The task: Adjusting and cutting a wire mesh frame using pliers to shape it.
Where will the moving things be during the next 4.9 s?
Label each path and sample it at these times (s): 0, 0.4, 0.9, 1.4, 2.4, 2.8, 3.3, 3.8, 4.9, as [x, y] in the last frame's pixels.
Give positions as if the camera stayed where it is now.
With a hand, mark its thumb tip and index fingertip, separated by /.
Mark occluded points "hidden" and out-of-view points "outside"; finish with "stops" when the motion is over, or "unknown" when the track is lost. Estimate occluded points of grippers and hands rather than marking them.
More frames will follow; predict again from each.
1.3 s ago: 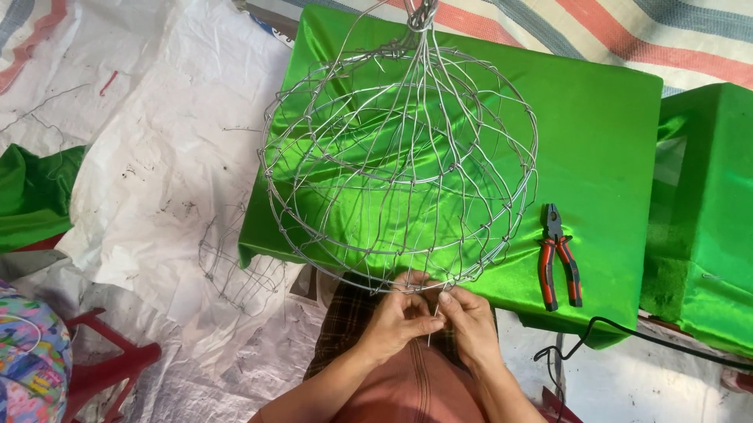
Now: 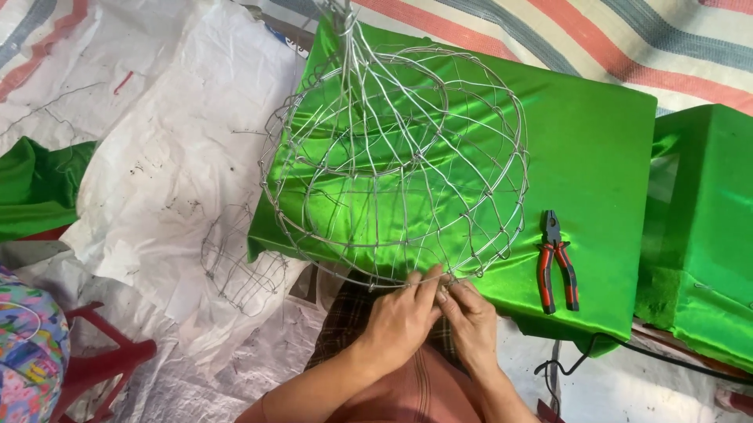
silver wire mesh basket frame: [393, 162] [390, 160] [386, 157] [391, 157] [389, 166] [392, 165] [393, 170] [392, 167] [427, 163]
left hand: [442, 309]/[440, 267] [441, 305]/[434, 281] [441, 290]/[431, 285] [442, 287]/[426, 291] [434, 294]/[426, 291] [433, 293]/[422, 297] [439, 306]/[429, 299] [433, 297]/[429, 282] [353, 274]/[352, 269]
right hand: [438, 297]/[435, 285] [447, 311]/[466, 290] [420, 309]/[461, 271] [432, 265]/[457, 272] [426, 284]/[423, 256] [424, 276]/[420, 251] [423, 289]/[413, 271] [442, 288]/[422, 272] [486, 263]/[461, 254]

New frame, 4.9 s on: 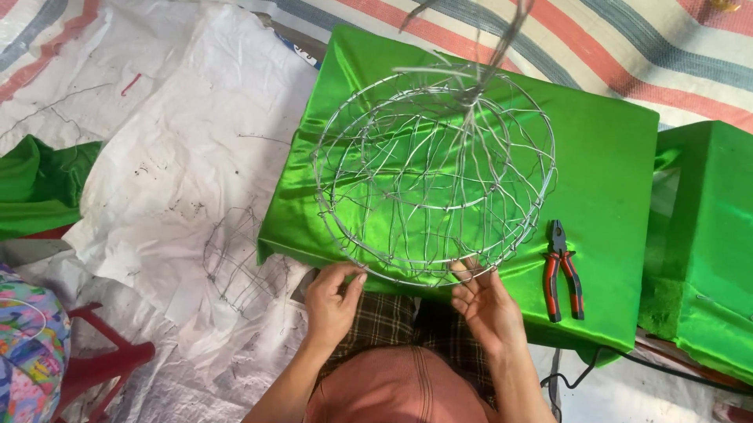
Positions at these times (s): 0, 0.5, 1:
silver wire mesh basket frame: [435, 170] [454, 150] [470, 140]
left hand: [362, 277]/[361, 272] [365, 260]/[358, 242] [385, 265]/[384, 248]
right hand: [493, 270]/[467, 260] [540, 266]/[529, 244] [503, 266]/[514, 245]

